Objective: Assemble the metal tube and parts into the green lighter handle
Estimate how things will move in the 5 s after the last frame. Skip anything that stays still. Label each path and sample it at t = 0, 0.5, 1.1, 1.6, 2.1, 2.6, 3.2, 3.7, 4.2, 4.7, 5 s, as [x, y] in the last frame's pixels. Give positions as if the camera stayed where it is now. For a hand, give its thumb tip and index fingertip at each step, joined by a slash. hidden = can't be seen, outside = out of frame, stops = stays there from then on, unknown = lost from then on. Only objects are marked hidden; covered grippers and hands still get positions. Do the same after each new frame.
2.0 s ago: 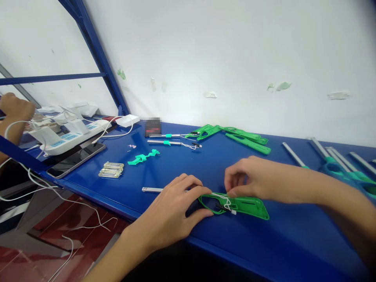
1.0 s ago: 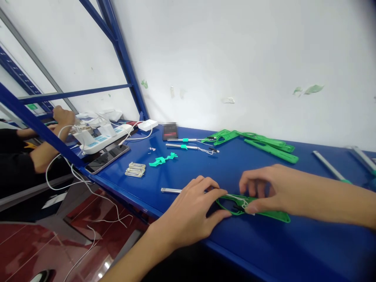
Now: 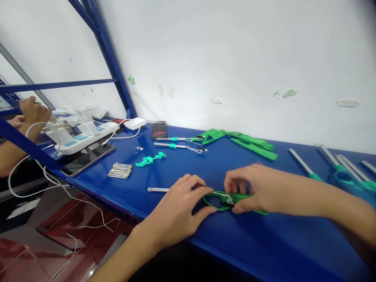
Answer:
left hand: [214, 207]/[216, 194] [215, 208]/[216, 195] [214, 207]/[215, 194] [220, 213]/[228, 203] [220, 216]/[230, 208] [220, 215]/[229, 210] [204, 192]/[213, 189] [206, 194]/[214, 194] stops

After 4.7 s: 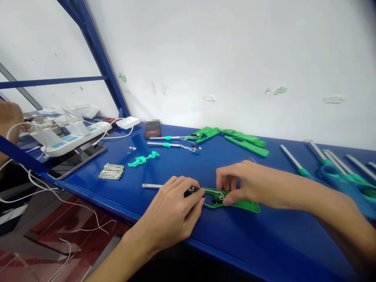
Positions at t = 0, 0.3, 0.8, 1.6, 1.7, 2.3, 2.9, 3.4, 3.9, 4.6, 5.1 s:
teal plastic trigger: [153, 155] [153, 155] [153, 155] [153, 155] [153, 155] [153, 155] [153, 155] [153, 155] [175, 163] hidden hidden
left hand: [201, 196]/[207, 194] [201, 195]/[207, 194] [207, 202]/[206, 195] [207, 203]/[206, 196] [207, 203]/[206, 196] [207, 203]/[205, 196] [205, 197]/[203, 179] [159, 157]/[156, 149] [178, 163]/[179, 160] [198, 197]/[210, 209] [203, 198]/[208, 211]
right hand: [219, 202]/[220, 194] [218, 202]/[220, 194] [218, 201]/[221, 194] [213, 195]/[219, 193] [216, 198]/[219, 193] [217, 200]/[218, 192] [217, 202]/[221, 195] [220, 198]/[230, 197] [222, 205]/[231, 201] [219, 205]/[229, 210] [218, 208]/[229, 212]

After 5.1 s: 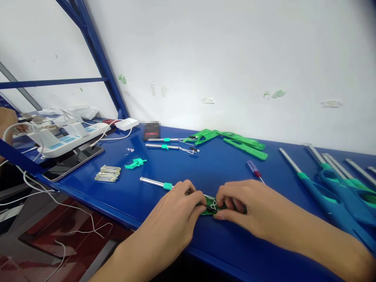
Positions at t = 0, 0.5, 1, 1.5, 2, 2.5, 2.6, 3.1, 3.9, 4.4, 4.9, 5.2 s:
green lighter handle with metal tube: [212, 205] [211, 205] [211, 204] [210, 203] [210, 202] [209, 202] [209, 202] [209, 200] [209, 196] stops
teal plastic trigger: hidden hidden [193, 195] [192, 195] [191, 193] [188, 191] [189, 191] [190, 193] [188, 185] [191, 184] [197, 191] [197, 191]
left hand: [200, 202]/[205, 216] [196, 198]/[202, 209] [195, 195]/[201, 205] [197, 194]/[200, 202] [197, 193]/[200, 201] [199, 191]/[198, 199] [200, 190]/[198, 198] [199, 193]/[203, 197] [190, 187]/[200, 182] [191, 184]/[200, 186] [196, 185]/[197, 189] [199, 184]/[196, 186]
right hand: [215, 213]/[226, 217] [216, 211]/[224, 217] [211, 211]/[222, 214] [210, 210]/[221, 210] [210, 210]/[219, 210] [210, 210]/[220, 211] [210, 210]/[217, 207] [209, 200]/[209, 203] [209, 196]/[209, 197] stops

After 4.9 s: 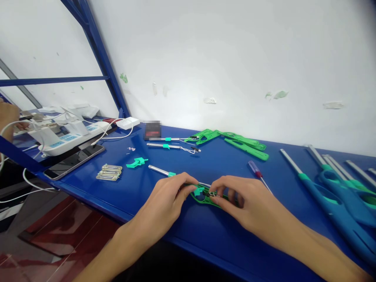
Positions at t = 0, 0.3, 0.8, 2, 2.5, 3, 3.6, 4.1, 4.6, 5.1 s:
teal plastic trigger: [199, 190] [199, 191] [201, 192] [204, 193] [205, 192] [205, 191] [206, 192] stops
left hand: [197, 184]/[199, 188] [200, 183]/[197, 185] [204, 184]/[201, 185] [206, 195]/[206, 189] [201, 194]/[206, 193] [200, 196]/[210, 197] [196, 195]/[216, 193] [197, 188]/[208, 186] [195, 188]/[201, 188] [201, 194]/[208, 194]

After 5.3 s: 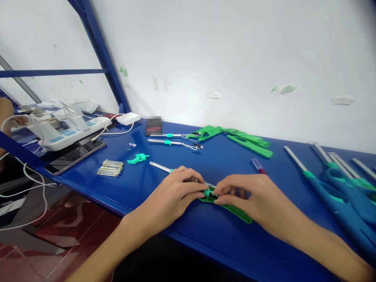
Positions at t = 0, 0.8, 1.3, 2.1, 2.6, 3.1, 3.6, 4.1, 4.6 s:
left hand: [202, 190]/[209, 191] [202, 189]/[211, 187] [202, 188]/[208, 191] [197, 191]/[214, 195] [197, 192]/[214, 195] [206, 209]/[210, 205] [201, 200]/[209, 198] [202, 199]/[209, 171] [201, 202]/[201, 158]
right hand: [212, 196]/[216, 199] [215, 196]/[217, 201] [216, 191]/[218, 200] [212, 191]/[227, 203] [214, 191]/[227, 203] [207, 193]/[222, 200] [210, 201]/[215, 197] [212, 200]/[211, 197] [212, 199]/[201, 196]

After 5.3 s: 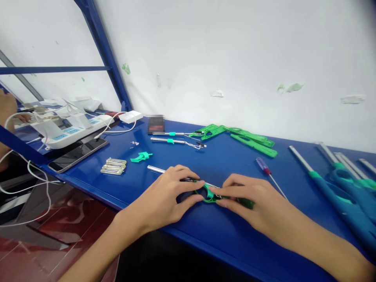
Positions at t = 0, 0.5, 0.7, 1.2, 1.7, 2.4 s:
green lighter handle with metal tube: [217, 197] [219, 196] [219, 196] [223, 197] stops
teal plastic trigger: [209, 193] [210, 193] [211, 192] [213, 193] [215, 196] [214, 193]
left hand: [203, 196]/[207, 189] [208, 200]/[208, 188] [208, 195]/[214, 191] [209, 196]/[209, 190] [215, 193]/[224, 186] [211, 192]/[218, 188]
right hand: [217, 199]/[204, 198] [217, 198]/[204, 198] [217, 199]/[207, 196] [226, 204]/[229, 199] [225, 202]/[230, 197] [224, 201]/[227, 194]

